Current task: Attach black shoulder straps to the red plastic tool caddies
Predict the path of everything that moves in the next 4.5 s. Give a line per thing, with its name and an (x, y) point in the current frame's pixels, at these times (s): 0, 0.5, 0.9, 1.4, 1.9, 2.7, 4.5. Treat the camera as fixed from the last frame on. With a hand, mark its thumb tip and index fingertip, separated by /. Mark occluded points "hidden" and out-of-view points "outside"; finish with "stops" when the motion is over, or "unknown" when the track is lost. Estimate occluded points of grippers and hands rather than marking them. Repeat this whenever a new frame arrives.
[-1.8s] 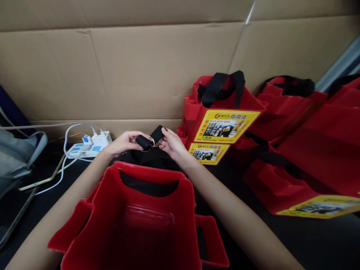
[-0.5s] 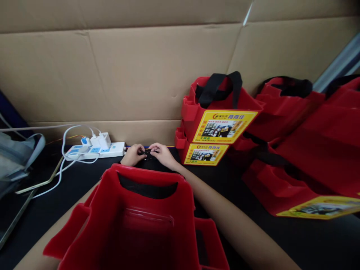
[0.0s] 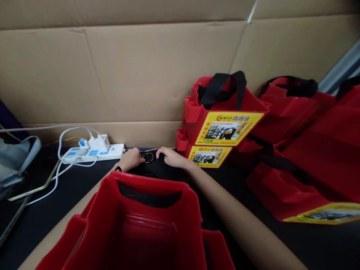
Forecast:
black shoulder strap with metal rings: (148, 160) (149, 161) (148, 159) (150, 152) (150, 153) (150, 159) (146, 153)
left hand: (143, 158)/(141, 155) (143, 155)/(141, 152) (143, 149)/(141, 147) (153, 155)/(151, 151) (150, 149)/(150, 140) (148, 154)/(150, 152) (124, 130)/(123, 129)
right hand: (165, 157)/(157, 158) (170, 163)/(160, 165) (168, 163)/(158, 165) (153, 144)/(152, 145) (152, 146)/(157, 152) (151, 154)/(152, 151) (150, 149)/(151, 152)

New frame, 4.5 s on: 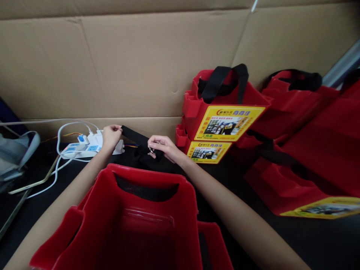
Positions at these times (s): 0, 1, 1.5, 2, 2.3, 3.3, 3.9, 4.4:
black shoulder strap with metal rings: (145, 149) (148, 143) (148, 142) (147, 143) (148, 148) (150, 142) (153, 141) (160, 118)
left hand: (123, 126)/(122, 125) (149, 139)/(146, 141) (150, 138)/(144, 139) (149, 137)/(142, 137) (155, 145)/(152, 143) (151, 137)/(150, 136) (150, 143)/(149, 145) (129, 146)/(130, 142)
right hand: (149, 144)/(150, 147) (153, 138)/(149, 133) (148, 141)/(147, 133) (151, 141)/(146, 131) (152, 142)/(146, 136) (152, 136)/(148, 133) (153, 136)/(152, 129) (169, 110)/(169, 102)

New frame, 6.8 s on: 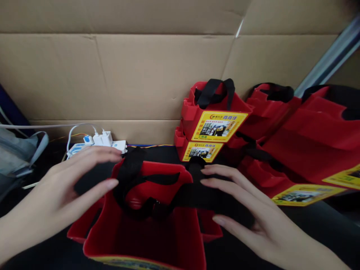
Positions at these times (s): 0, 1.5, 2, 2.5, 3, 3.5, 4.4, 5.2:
red plastic tool caddy: (147, 221) (147, 221) (149, 220) (150, 212) (150, 213) (152, 215) (165, 194) (203, 186)
black shoulder strap with metal rings: (152, 202) (150, 195) (143, 192) (134, 188) (129, 188) (119, 193) (157, 169) (212, 149)
left hand: (116, 184)/(121, 164) (133, 237)/(140, 252) (133, 156)/(145, 153) (135, 147)/(131, 149) (135, 156)/(140, 155) (137, 146)/(143, 140) (146, 189)/(154, 199) (159, 205)/(171, 176)
right hand: (217, 213)/(202, 186) (160, 226)/(167, 230) (160, 180)/(143, 169) (156, 180)/(144, 151) (157, 178)/(146, 157) (159, 174)/(146, 157) (168, 159)/(156, 145) (240, 210)/(221, 201)

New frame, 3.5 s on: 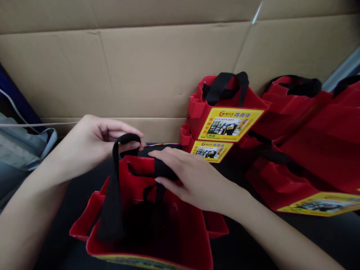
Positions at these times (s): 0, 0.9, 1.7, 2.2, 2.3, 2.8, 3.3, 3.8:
red plastic tool caddy: (153, 216) (168, 195) (209, 188) (221, 166) (220, 165) (224, 166) stops
black shoulder strap with metal rings: (121, 191) (161, 169) (220, 149) stops
left hand: (139, 145)/(145, 138) (148, 189)/(156, 199) (162, 206)/(174, 176) (195, 176)/(196, 158) (195, 175)/(196, 158) (166, 202)/(171, 177) (151, 195)/(157, 176) unknown
right hand: (162, 174)/(149, 156) (172, 159)/(160, 144) (251, 218)/(229, 206) (249, 186)/(239, 175) (247, 184)/(239, 175) (196, 227)/(176, 209) (162, 197)/(157, 179) (163, 197)/(155, 182)

